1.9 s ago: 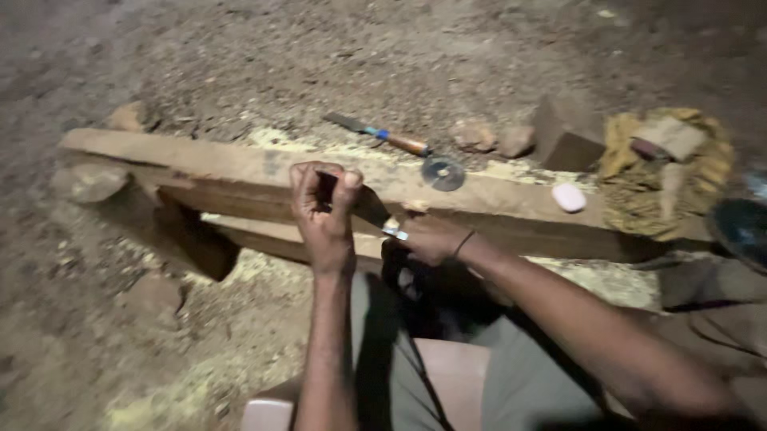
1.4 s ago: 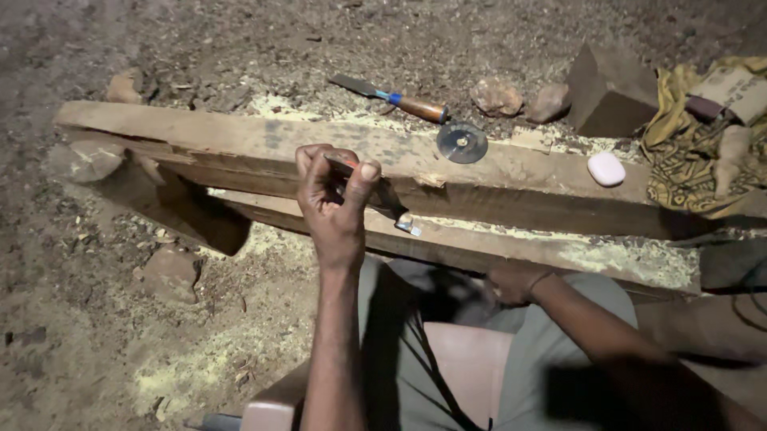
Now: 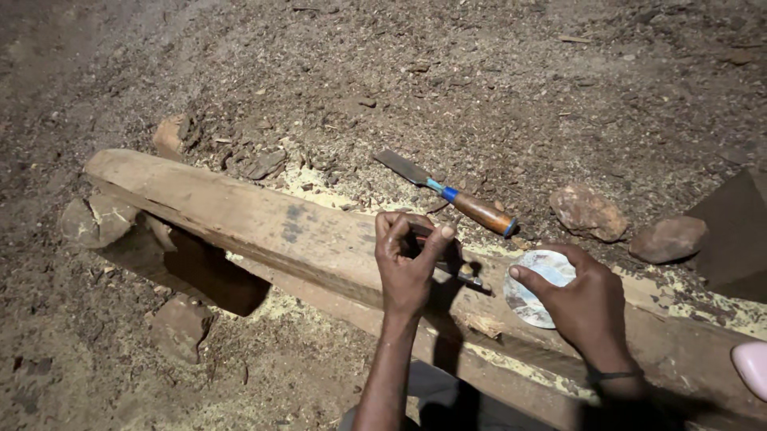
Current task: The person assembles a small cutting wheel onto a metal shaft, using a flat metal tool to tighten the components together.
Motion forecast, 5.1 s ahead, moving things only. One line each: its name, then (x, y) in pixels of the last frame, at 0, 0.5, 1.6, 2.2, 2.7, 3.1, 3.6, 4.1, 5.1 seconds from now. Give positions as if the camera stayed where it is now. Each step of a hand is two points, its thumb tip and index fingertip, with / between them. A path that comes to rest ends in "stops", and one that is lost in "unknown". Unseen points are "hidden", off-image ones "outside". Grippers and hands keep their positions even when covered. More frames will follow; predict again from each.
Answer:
round gray abrasive cutting wheel: (542, 289) (517, 312) (460, 285) (459, 270) (450, 265) (542, 252) (524, 256) (566, 255) (457, 290)
narrow chisel with dark wooden handle: (441, 248) (436, 250) (441, 226) (443, 222) (443, 219) (444, 220) (444, 223) stops
left hand: (449, 230)/(430, 233) (454, 232)/(433, 228) (446, 185)/(448, 199) (452, 179)/(452, 196) (448, 177)/(450, 189) (450, 176)/(448, 191) (454, 179)/(453, 194) (451, 180)/(445, 201) (444, 178)/(446, 205)
right hand: (514, 271)/(540, 251) (518, 279)/(520, 270) (489, 271)/(496, 251) (495, 260)/(504, 239) (492, 273)/(496, 240) (600, 249)/(580, 246) (563, 269)/(521, 248) (612, 262)/(564, 234) (472, 278)/(481, 263)

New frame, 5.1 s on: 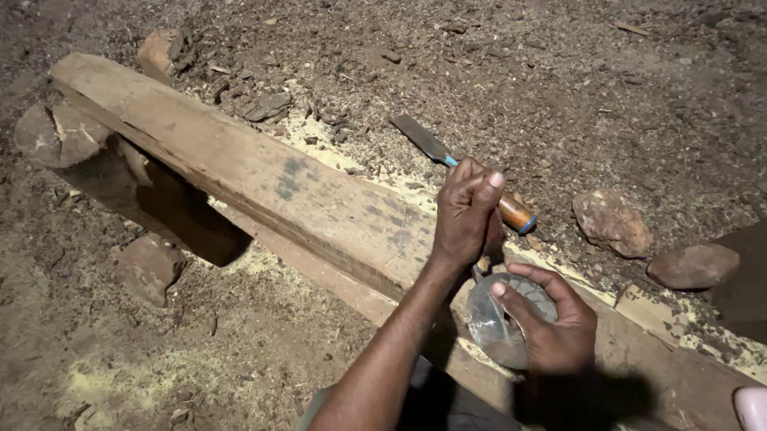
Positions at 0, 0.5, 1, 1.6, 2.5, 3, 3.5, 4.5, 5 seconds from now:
round gray abrasive cutting wheel: (513, 320) (520, 322) (515, 317) (517, 325) (520, 327) (513, 309) (515, 293) (514, 314) (513, 297)
right hand: (500, 292)/(511, 276) (501, 292)/(517, 270) (506, 284)/(523, 268) (506, 286)/(522, 270) (507, 289)/(522, 272) (506, 288)/(519, 274) (507, 274)/(520, 263) (504, 275)/(519, 263) (504, 281)/(518, 270)

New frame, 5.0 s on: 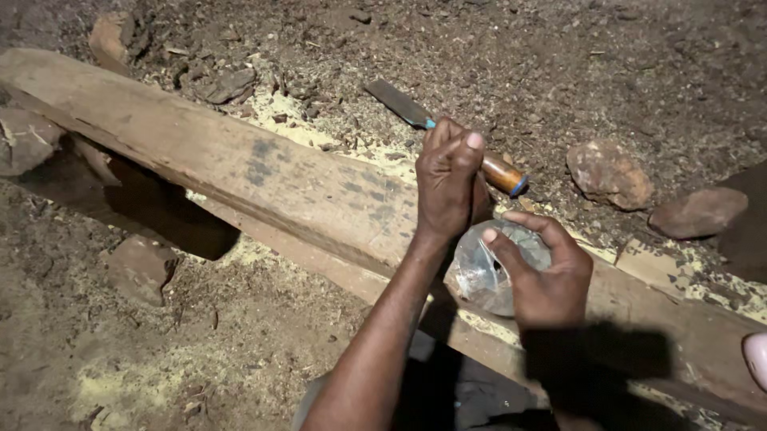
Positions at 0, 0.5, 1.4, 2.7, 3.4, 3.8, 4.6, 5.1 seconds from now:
round gray abrasive cutting wheel: (502, 267) (503, 275) (511, 258) (509, 281) (512, 261) (510, 258) (508, 256) (512, 275)
left hand: (477, 144)/(479, 174) (478, 139)/(472, 168) (474, 135)/(469, 165) (471, 139)/(464, 166) (477, 140)/(472, 171) (473, 141)/(477, 162) (473, 135)/(467, 163) (470, 133)/(466, 171)
right hand: (491, 251)/(506, 238) (490, 249)/(507, 232) (501, 242)/(515, 226) stops

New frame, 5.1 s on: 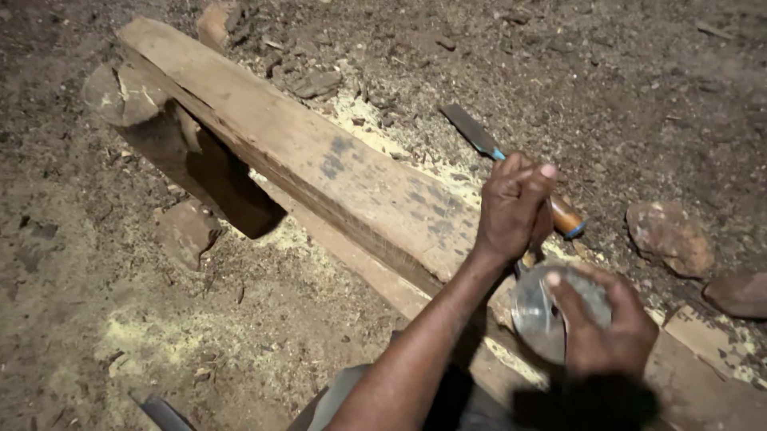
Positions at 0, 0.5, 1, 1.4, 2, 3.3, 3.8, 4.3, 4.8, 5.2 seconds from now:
round gray abrasive cutting wheel: (560, 312) (553, 311) (555, 297) (552, 309) (555, 314) (555, 300) (555, 298) (554, 323) (557, 313) (561, 330)

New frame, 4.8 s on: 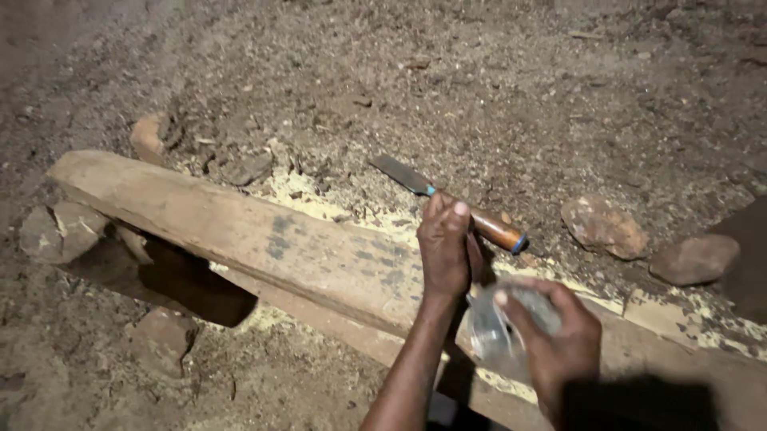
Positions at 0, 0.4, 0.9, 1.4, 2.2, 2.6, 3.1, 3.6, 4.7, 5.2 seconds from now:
round gray abrasive cutting wheel: (513, 330) (521, 347) (517, 338) (514, 319) (515, 319) (543, 319) (548, 326) (541, 318) stops
right hand: (503, 299)/(518, 286) (503, 305)/(516, 290) (504, 303)/(518, 288) (506, 302)/(518, 293) (503, 302)/(516, 289) (528, 294)/(537, 276) (529, 294)/(544, 286) (523, 287)/(538, 273) (563, 299)/(567, 284) (572, 309)/(595, 284)

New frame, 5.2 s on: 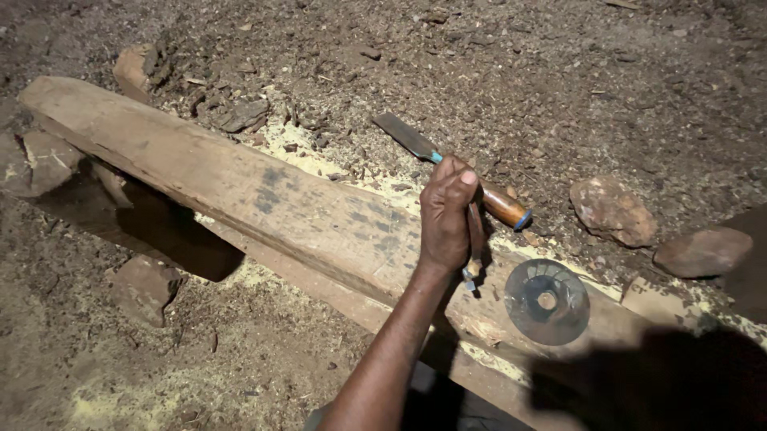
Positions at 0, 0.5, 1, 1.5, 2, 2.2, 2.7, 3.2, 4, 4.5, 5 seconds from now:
round gray abrasive cutting wheel: (546, 300) (546, 300) (546, 300) (544, 300) (552, 307) (585, 306) (601, 323) (556, 307) (530, 312) (524, 318) (523, 311)
narrow chisel with dark wooden handle: (473, 229) (479, 228) (484, 234) (480, 232) (483, 234) (486, 237) (487, 233) (481, 230) (486, 235) stops
left hand: (468, 176)/(470, 207) (473, 172)/(473, 195) (481, 175)/(479, 201) (479, 178)/(473, 206) (481, 179)/(481, 208) (490, 184)/(491, 202) (488, 179)/(483, 200) (479, 177)/(487, 197) (485, 180)/(480, 205) (489, 180)/(496, 196) (487, 181)/(492, 203)
right hand: (585, 294)/(610, 270) (568, 307)/(587, 285) (563, 307)/(576, 286) (542, 298)/(577, 259) (532, 293)/(563, 283) (600, 272)/(586, 267) (578, 288)/(556, 290) (563, 278)/(565, 255) (515, 283)/(530, 263) (510, 287)/(522, 270) (513, 284)/(534, 272)

